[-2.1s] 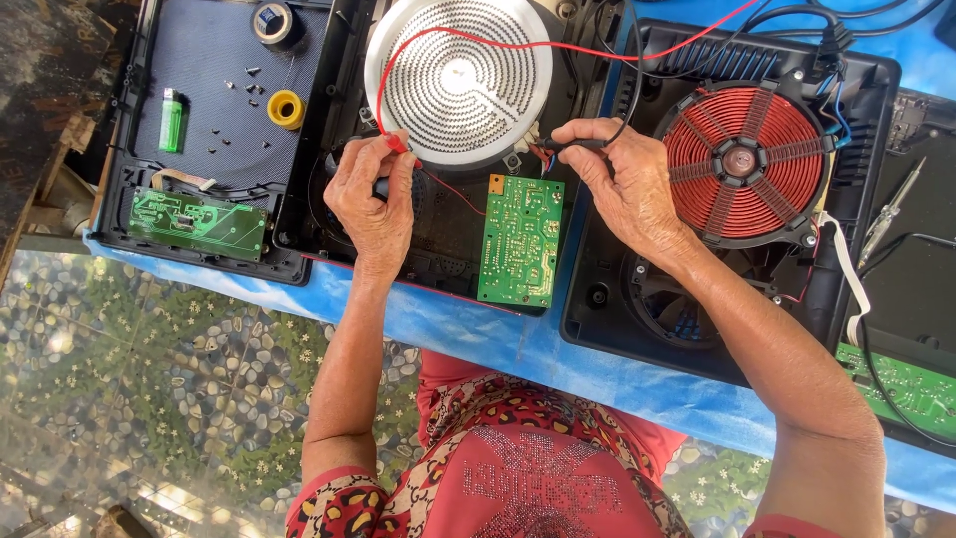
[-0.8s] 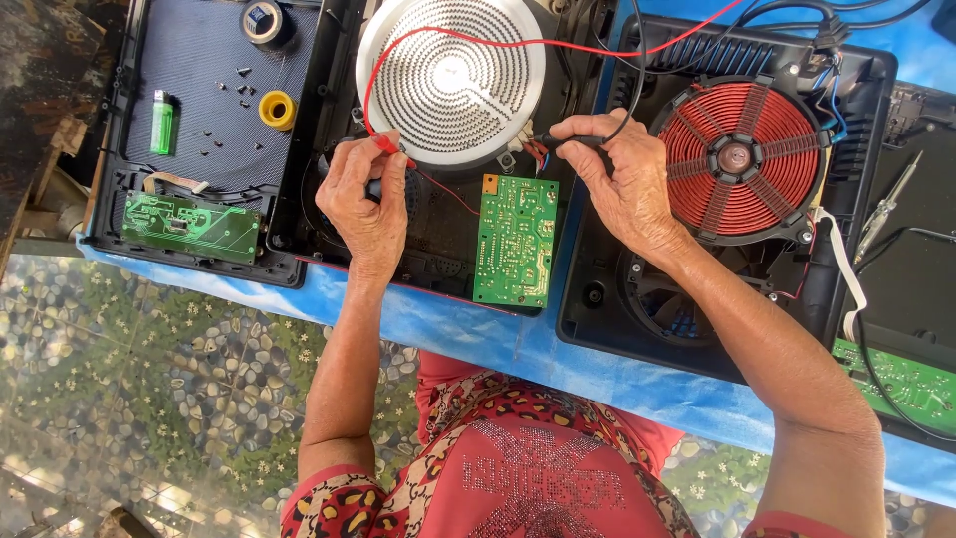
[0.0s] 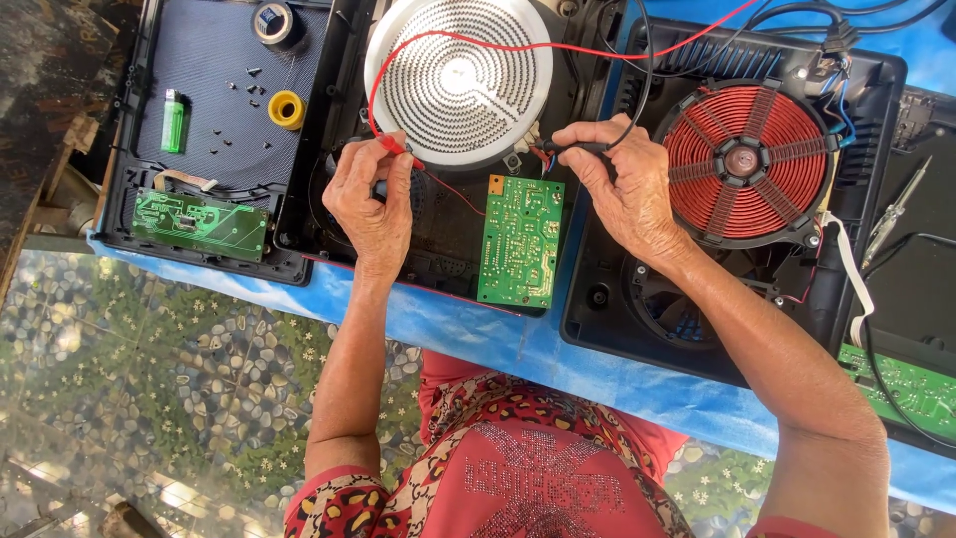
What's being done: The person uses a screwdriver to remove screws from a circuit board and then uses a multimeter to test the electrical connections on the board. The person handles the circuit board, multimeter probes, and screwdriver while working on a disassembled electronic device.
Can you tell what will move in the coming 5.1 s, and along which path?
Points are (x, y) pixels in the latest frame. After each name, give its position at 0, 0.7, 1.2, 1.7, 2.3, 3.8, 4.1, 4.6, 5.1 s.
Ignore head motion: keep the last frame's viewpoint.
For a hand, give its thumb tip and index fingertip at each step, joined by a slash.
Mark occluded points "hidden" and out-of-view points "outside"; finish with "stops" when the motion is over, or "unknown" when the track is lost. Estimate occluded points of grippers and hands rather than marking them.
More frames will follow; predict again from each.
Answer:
right hand: (569, 145)/(555, 137) (572, 139)/(560, 132) (584, 133)/(568, 123) stops

